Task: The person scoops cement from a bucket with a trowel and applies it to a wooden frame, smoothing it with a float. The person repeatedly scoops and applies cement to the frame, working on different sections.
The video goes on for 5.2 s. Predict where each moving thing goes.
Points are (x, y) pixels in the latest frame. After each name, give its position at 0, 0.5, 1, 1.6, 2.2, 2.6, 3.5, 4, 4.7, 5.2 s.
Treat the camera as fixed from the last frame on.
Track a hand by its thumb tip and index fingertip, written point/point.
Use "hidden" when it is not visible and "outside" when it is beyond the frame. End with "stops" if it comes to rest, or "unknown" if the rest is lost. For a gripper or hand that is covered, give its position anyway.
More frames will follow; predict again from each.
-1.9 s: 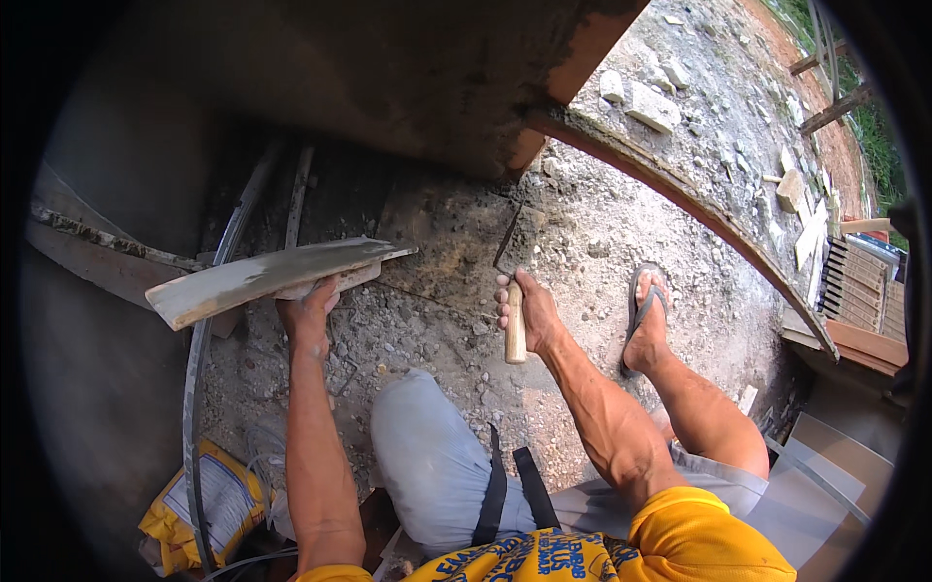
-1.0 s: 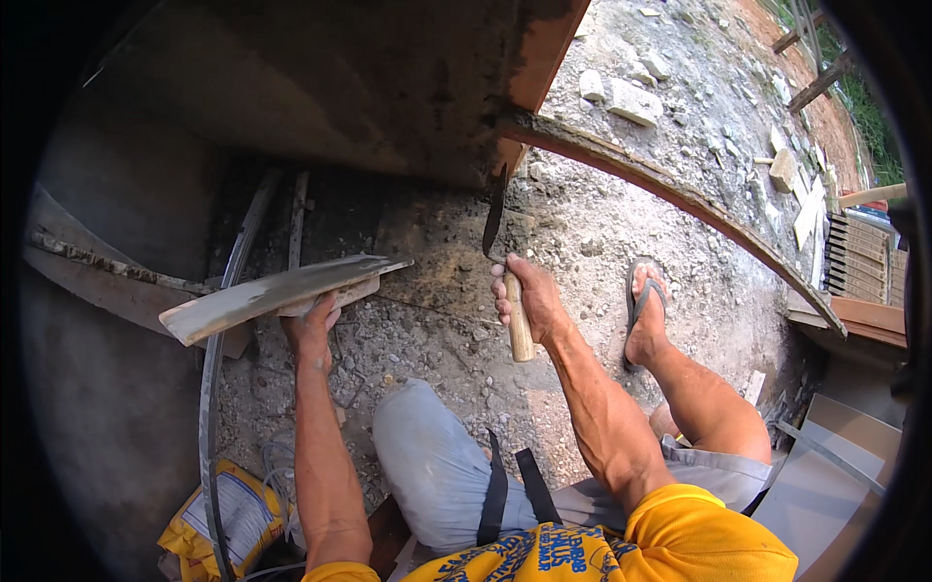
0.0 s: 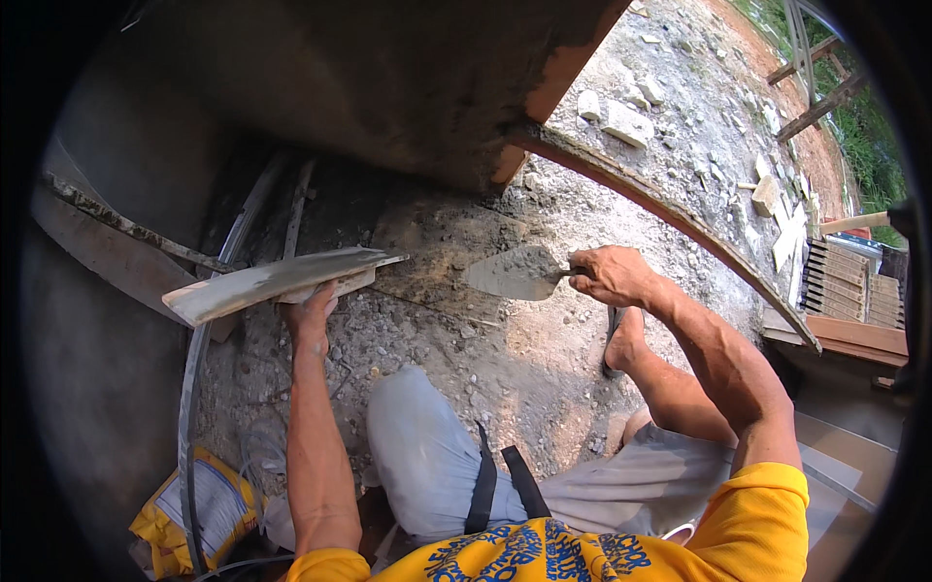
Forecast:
pointed trowel with wooden handle: (536, 272) (620, 425) (657, 507) (662, 469) hidden hidden outside outside (407, 47) (712, 135)
flat plastering float: (281, 282) (300, 266) (295, 254) (289, 250) (309, 259) (308, 271) (329, 374) (321, 380) (305, 389) (306, 388)
left hand: (331, 284)/(307, 269) (343, 276)/(313, 267) (322, 260)/(323, 255) (314, 252)/(312, 249) (350, 268)/(324, 264) (347, 274)/(324, 273) (366, 371)/(343, 363) (355, 370)/(334, 365) (340, 377)/(316, 373) (345, 374)/(324, 368)
right hand: (578, 279)/(586, 272) (725, 418)/(721, 430) (646, 534)/(647, 534) (659, 495)/(663, 486) (687, 492)/(695, 487) (725, 452)/(730, 452) outside (418, 23)/outside (487, 94)/(496, 54) (716, 246)/(728, 237)

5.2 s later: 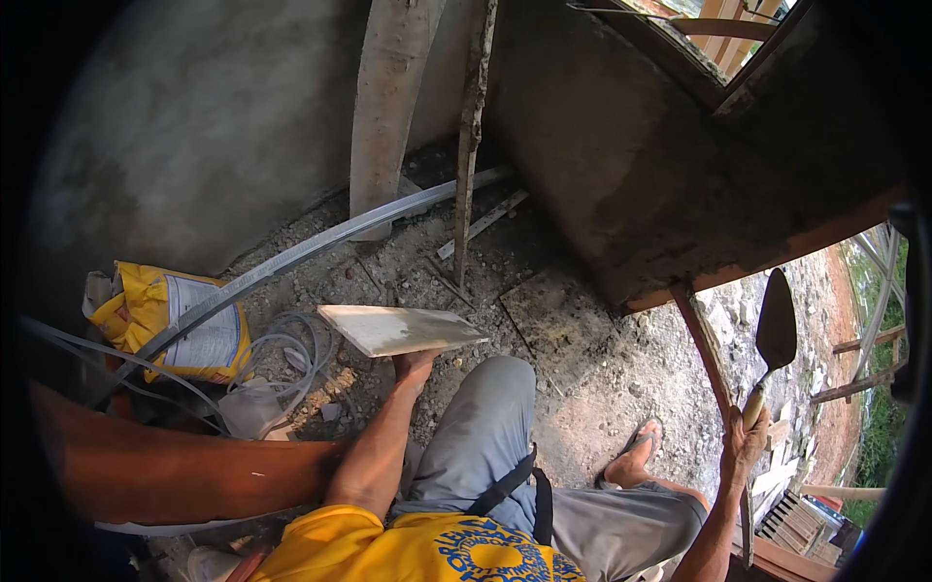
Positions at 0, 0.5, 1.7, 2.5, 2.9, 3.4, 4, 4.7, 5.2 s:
pointed trowel with wooden handle: (770, 349) hidden (578, 564) (585, 556) (587, 564) (588, 570) (586, 579) stops
flat plastering float: (400, 330) (419, 320) (462, 329) (487, 336) (501, 340) (478, 355) stops
red-brown plastic stool: (248, 565) (248, 565) (248, 565) (248, 565) (248, 565) (248, 565) outside outside outside
left hand: (442, 346)/(426, 329) (458, 348)/(441, 336) (429, 354)/(414, 344) (540, 350)/(511, 358) (530, 339)/(504, 366) (491, 371)/(472, 356) (519, 441)/(487, 424) outside outside
right hand: (739, 411)/(748, 410) (647, 580)/(662, 574) (566, 573)/(564, 577) (572, 561)/(568, 566) (571, 566)/(566, 571) (564, 574)/(561, 574) outside outside outside

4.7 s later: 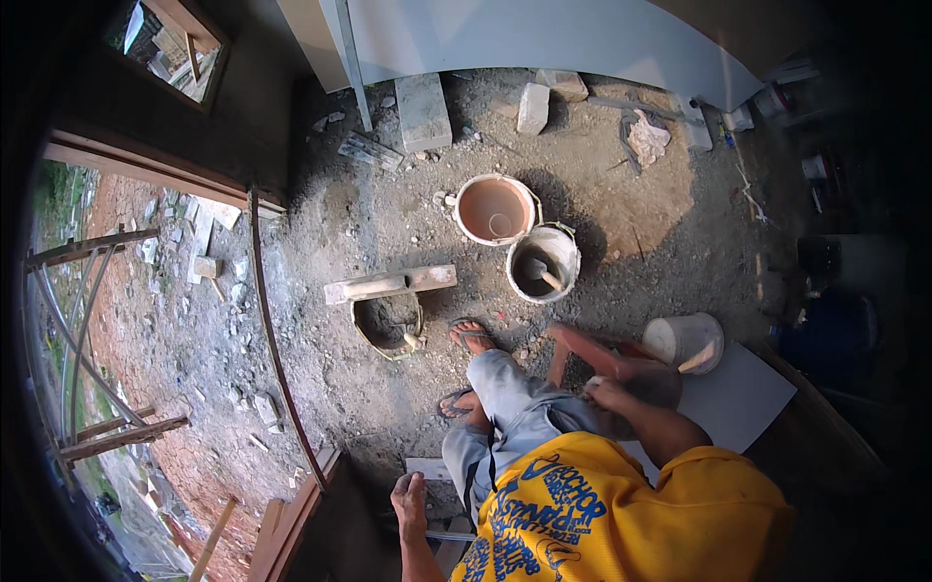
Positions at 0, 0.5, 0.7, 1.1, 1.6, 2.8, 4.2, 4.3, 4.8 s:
red-brown plastic stool: (617, 371) (616, 388) (613, 388) (617, 383) (599, 391) stops
orange water bucket: (494, 210) (494, 210) (494, 210) (494, 210) (494, 210) (492, 204) (494, 137) stops
cement-stained white bucket with a scoop: (543, 265) (543, 265) (543, 265) (543, 265) (543, 265) (543, 265) (548, 271) (545, 272) (567, 199)
left hand: (416, 478)/(420, 478) (397, 454)/(395, 455) (399, 438)/(391, 436) (449, 409)/(433, 410) (501, 374)/(459, 360) (501, 333)/(468, 327) (493, 352)/(460, 338) (492, 351)/(460, 336) (490, 343)/(458, 329)
right hand: (584, 390)/(584, 394) (588, 421)/(587, 423) (587, 405)/(585, 407) (586, 341)/(586, 340) (563, 278)/(567, 274) (506, 198)/(509, 204) (567, 265)/(579, 254) (569, 268)/(579, 260) (582, 236)/(585, 239)

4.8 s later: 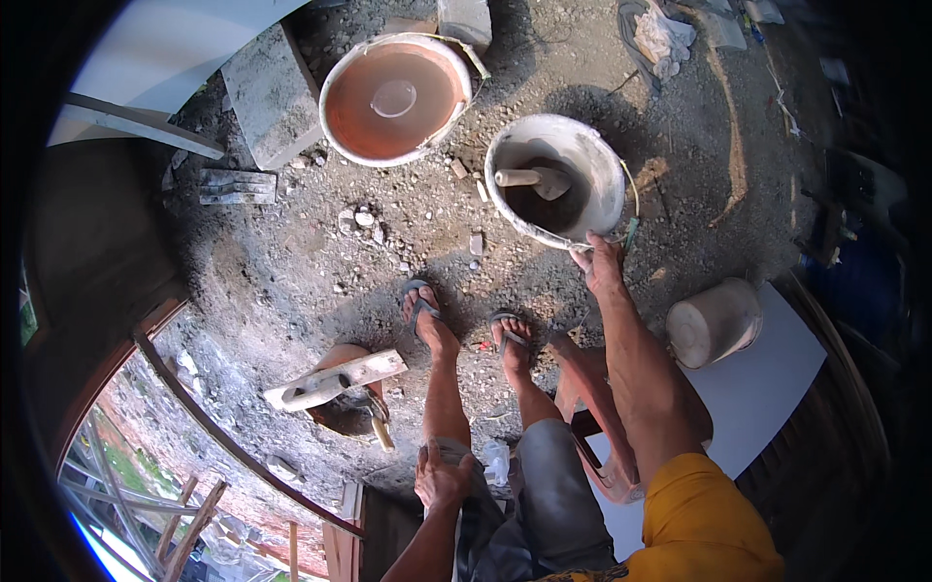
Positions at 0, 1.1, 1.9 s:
red-brown plastic stool: (604, 419) (623, 420) (645, 384)
cement-stained white bucket with a scoop: (555, 180) (531, 131) (531, 131)
left hand: (471, 460)/(427, 440) (445, 448)/(401, 423) (506, 491)/(479, 472)
right hand: (587, 232)/(590, 231) (673, 469)/(669, 477) (679, 416)/(682, 421)

